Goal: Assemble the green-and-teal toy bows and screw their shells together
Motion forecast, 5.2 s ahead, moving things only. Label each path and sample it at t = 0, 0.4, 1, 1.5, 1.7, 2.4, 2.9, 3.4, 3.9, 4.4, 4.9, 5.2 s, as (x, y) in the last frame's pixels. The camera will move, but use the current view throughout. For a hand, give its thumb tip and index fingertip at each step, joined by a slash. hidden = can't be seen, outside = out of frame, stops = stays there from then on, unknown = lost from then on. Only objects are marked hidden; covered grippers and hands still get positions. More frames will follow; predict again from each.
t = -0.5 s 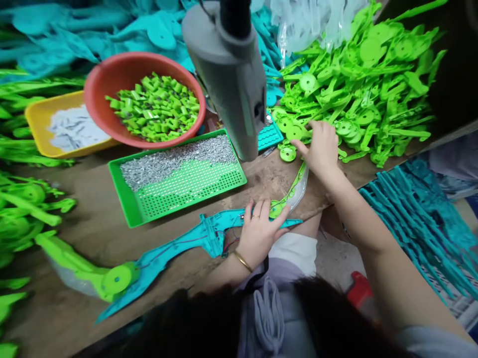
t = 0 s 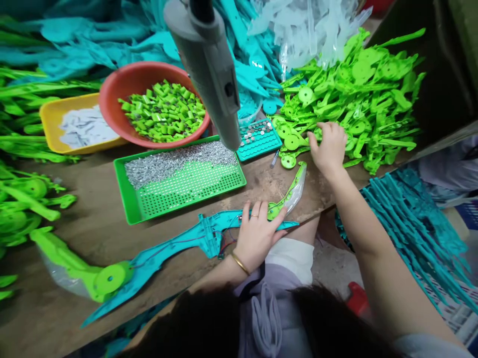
long green limb shell: (396, 42) (396, 42) (396, 42) (396, 42) (396, 42) (393, 49) (451, 58) (338, 78) hidden hidden hidden hidden
left hand: (284, 230)/(286, 208) (284, 230)/(286, 208) (283, 229)/(286, 208) (280, 227)/(285, 208) (279, 226)/(284, 208) (292, 231)/(286, 207) (280, 221)/(282, 212) (272, 217)/(276, 211) (281, 221)/(285, 214) (278, 223)/(282, 216) (279, 226)/(285, 219) (286, 233)/(292, 225)
right hand: (309, 134)/(314, 125) (331, 116)/(326, 111) (342, 115)/(342, 109) (355, 103)/(360, 74) (342, 107)/(344, 78) (378, 83)/(374, 57) (384, 89)/(372, 82) (328, 93)/(335, 83) (375, 71)/(377, 65) (306, 93)/(301, 98) (407, 136)/(400, 132) (384, 136)/(376, 128)

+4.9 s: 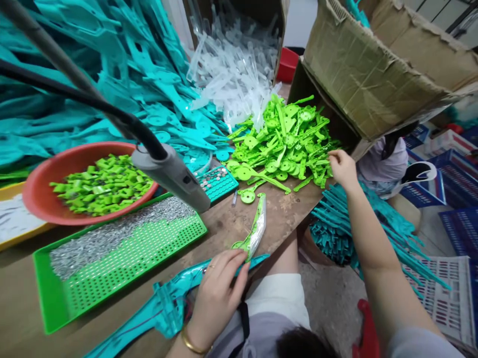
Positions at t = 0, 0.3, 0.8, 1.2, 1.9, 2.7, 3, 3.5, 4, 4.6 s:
green limb cover with round hub: hidden hidden hidden hidden (302, 140) (260, 235) (247, 233) (257, 223) (257, 223) (253, 229)
left hand: (245, 267)/(249, 257) (253, 271)/(257, 260) (250, 271)/(254, 261) (251, 265)/(256, 256) (257, 251)/(259, 243) (236, 250)/(234, 233) (227, 260)/(224, 244) (237, 276)/(234, 263) (242, 278)/(235, 261) (242, 278)/(235, 261)
right hand: (331, 156)/(327, 153) (316, 159)/(311, 154) (297, 178)/(295, 169) (301, 174)/(292, 168) (301, 145)/(298, 140) (237, 250)/(225, 236) (239, 268)/(222, 238) (254, 256)/(238, 235) (256, 255)/(238, 234) (249, 267)/(233, 250)

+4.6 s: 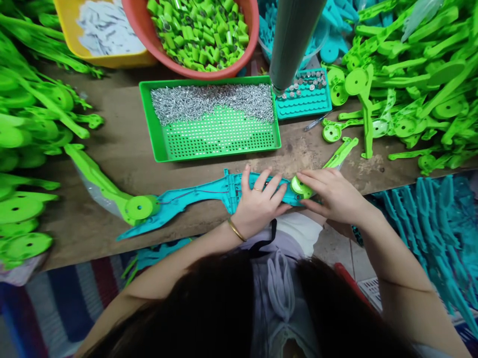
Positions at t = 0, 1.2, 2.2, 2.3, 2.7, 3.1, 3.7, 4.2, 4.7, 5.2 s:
teal toy bow body with green limbs: (231, 191) (231, 191) (238, 183) (236, 183) (233, 181) (230, 180) (229, 177) (229, 172) (241, 173) (243, 174)
green limb cover with round hub: (326, 169) (327, 167) (354, 163) (357, 163) (355, 165) (358, 165) (366, 167) (372, 170) (358, 172) (353, 169)
left hand: (292, 205)/(289, 187) (298, 205)/(308, 192) (339, 180)/(335, 181) (340, 181)/(335, 182) (327, 188)/(323, 184) (315, 192)/(304, 182) (309, 193)/(299, 186) (310, 192)/(302, 183) (307, 196)/(296, 189) (309, 193)/(295, 184)
right hand: (303, 200)/(294, 177) (343, 147)/(347, 134) (349, 167)/(347, 151) (342, 169)/(343, 161) (332, 177)/(334, 169) (327, 183)/(331, 174) (324, 193)/(328, 178) (304, 204)/(311, 190) (395, 150)/(378, 151) (408, 126)/(372, 137)

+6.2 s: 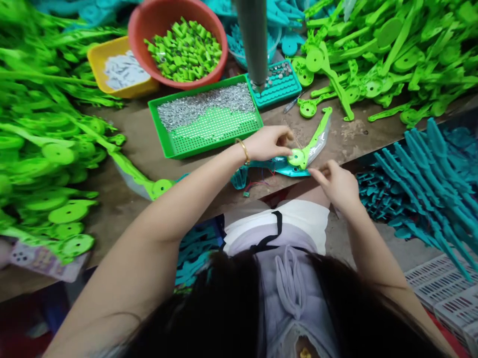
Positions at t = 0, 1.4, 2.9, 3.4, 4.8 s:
teal toy bow body with green limbs: (240, 175) (223, 170) stops
green limb cover with round hub: (315, 138) (306, 135) stops
left hand: (291, 152)/(290, 142) (242, 148)/(260, 172) (245, 172)/(251, 168) stops
right hand: (310, 171)/(320, 174) (251, 181)/(243, 174) (244, 159)/(240, 159) (247, 161)/(242, 161) (266, 178)/(262, 172)

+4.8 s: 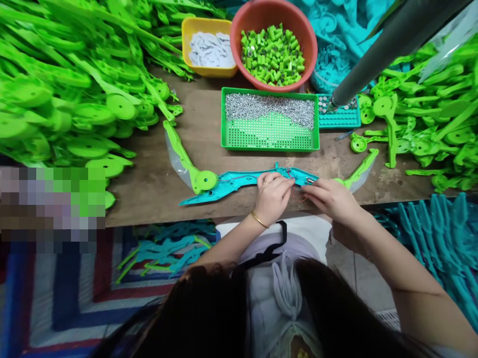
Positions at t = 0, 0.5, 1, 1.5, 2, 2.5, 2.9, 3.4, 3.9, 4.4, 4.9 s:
left hand: (291, 185)/(296, 183) (295, 191)/(298, 184) (295, 179)/(293, 181) (295, 179)/(295, 176) (293, 180)/(295, 177) (290, 175)/(292, 176) (289, 179)/(292, 178) stops
right hand: (306, 195)/(301, 187) (299, 178)/(300, 180) (302, 185)/(301, 182) (297, 175)/(299, 177) (300, 179)/(299, 180) (294, 181)/(295, 181) (302, 175)/(300, 176) (298, 173)/(297, 176) (299, 172)/(300, 174) (310, 180)/(306, 177) (304, 172)/(300, 172)

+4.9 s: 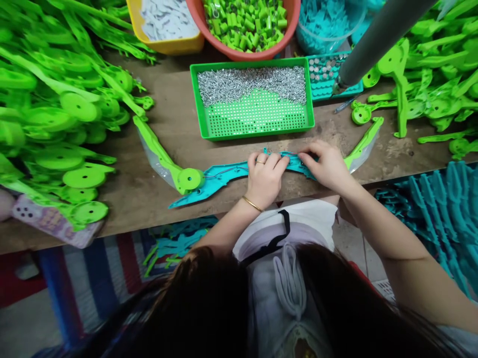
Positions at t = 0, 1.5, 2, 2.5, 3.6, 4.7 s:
right hand: (299, 155)/(296, 156) (294, 162)/(292, 163) (292, 159)/(290, 162) (293, 158)/(293, 161) (305, 183)/(301, 168) (300, 158)/(299, 159)

